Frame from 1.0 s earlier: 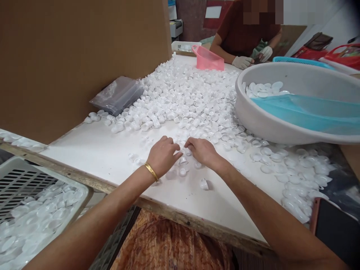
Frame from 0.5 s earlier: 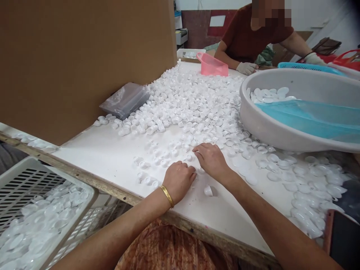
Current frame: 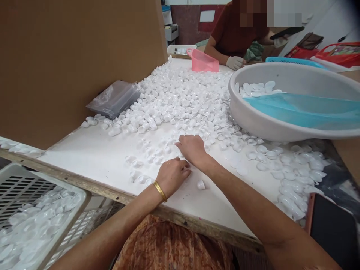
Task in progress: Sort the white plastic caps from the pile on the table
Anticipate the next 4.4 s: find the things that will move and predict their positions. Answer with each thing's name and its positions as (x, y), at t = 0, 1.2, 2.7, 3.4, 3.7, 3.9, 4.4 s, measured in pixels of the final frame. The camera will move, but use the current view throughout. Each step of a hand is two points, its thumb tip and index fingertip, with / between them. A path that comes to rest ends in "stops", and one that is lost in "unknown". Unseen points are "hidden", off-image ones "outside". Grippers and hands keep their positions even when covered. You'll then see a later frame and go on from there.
white plastic cap: hidden (222, 155) (154, 149) (152, 159) (144, 162) (143, 160) (147, 155)
left hand: (187, 170)/(188, 168) (178, 161)/(179, 149) (156, 149)/(158, 149) (147, 159)/(149, 157) (142, 168)/(140, 164) (142, 162)/(138, 161) (147, 158)/(142, 156)
right hand: (177, 143)/(181, 143) (225, 160)/(224, 153) (156, 153)/(147, 143) (157, 153)/(152, 149) (152, 158)/(147, 154) (150, 160)/(147, 157) (155, 158)/(146, 150)

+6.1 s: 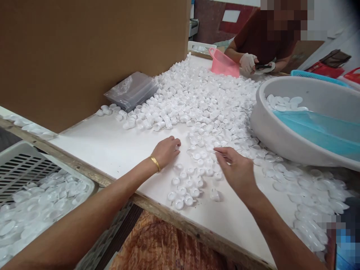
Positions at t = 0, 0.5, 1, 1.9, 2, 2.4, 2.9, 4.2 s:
white plastic cap: (227, 159) (169, 152) (168, 155) (166, 157) (166, 157) (166, 156) hidden hidden
white plastic cap: hidden hidden hidden hidden hidden hidden (247, 170) (173, 158)
left hand: (177, 150)/(180, 148) (168, 153)/(170, 152) (167, 156)/(166, 153) (166, 155)/(164, 154) (167, 155)/(163, 156) (167, 155)/(159, 161) (174, 143)/(173, 134) (170, 158)/(174, 158)
right hand: (219, 154)/(215, 151) (170, 159)/(166, 151) (174, 162)/(168, 161) (173, 168)/(165, 162) (173, 167)/(165, 162) (172, 168)/(165, 161) (245, 171)/(241, 166) (180, 165)/(175, 165)

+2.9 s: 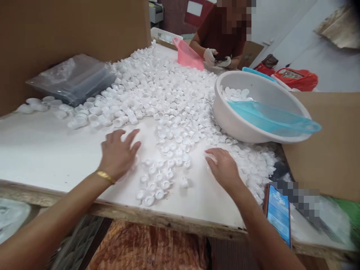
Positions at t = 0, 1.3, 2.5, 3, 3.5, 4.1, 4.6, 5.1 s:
white plastic cap: (210, 156) (138, 157) hidden hidden hidden hidden hidden hidden
white plastic cap: hidden hidden hidden hidden hidden hidden (183, 152) (153, 153)
left hand: (139, 140)/(137, 130) (136, 157)/(142, 156) unknown
right hand: (208, 157)/(205, 153) (148, 163)/(143, 163) unknown

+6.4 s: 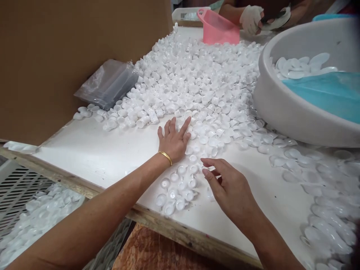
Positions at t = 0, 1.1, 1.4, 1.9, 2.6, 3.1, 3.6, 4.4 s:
large white plastic basin: (315, 86) (315, 86) (315, 86) (315, 86) (315, 86) (315, 86) (315, 86) outside
left hand: (188, 132)/(189, 118) (163, 158)/(164, 149) (179, 150)/(177, 152) (174, 153)/(176, 150) (189, 167)/(196, 155) (205, 175)/(214, 175) (212, 167)/(219, 158) (305, 108)/(285, 96)
right hand: (206, 170)/(200, 162) (170, 152)/(170, 156) (189, 148)/(184, 143) (211, 191)/(208, 180) outside outside unknown

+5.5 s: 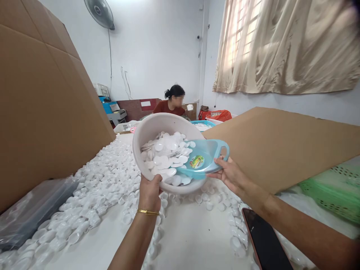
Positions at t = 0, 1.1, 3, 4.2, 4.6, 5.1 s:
large white plastic basin: (170, 153) (191, 154) (199, 152) stops
translucent blue plastic scoop: (201, 159) (205, 149) hidden (194, 158) stops
left hand: (163, 177)/(155, 166) (179, 165)/(177, 163) (165, 247)/(171, 237) (108, 252)/(111, 254) (110, 250)/(111, 252) (111, 251)/(109, 254)
right hand: (211, 158)/(218, 155) (233, 156)/(235, 154) unknown

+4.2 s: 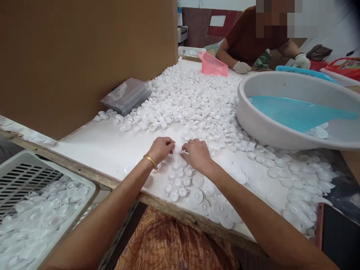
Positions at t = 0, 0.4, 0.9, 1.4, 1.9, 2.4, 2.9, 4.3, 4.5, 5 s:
white plastic cap: (178, 149) (175, 147) (173, 146) (171, 135) (164, 143) (158, 151) (134, 143) stops
white plastic cap: hidden hidden hidden hidden hidden hidden hidden (178, 154) (171, 155) (171, 159)
left hand: (174, 145)/(175, 148) (173, 145)/(173, 146) (174, 146)/(173, 146) (172, 136)/(175, 135) (178, 134)/(183, 126) (165, 133)/(165, 126) (174, 153)/(178, 145) (172, 157)/(173, 158) (163, 151)/(168, 153) (169, 159)/(170, 157)
right hand: (182, 153)/(183, 151) (177, 150)/(179, 151) (178, 152)/(175, 151) (180, 153)/(175, 151) (179, 155)/(174, 151) (201, 161)/(195, 157) (201, 183)/(203, 180) (180, 149)/(179, 148) (173, 152)/(171, 152) (173, 157)/(171, 155)

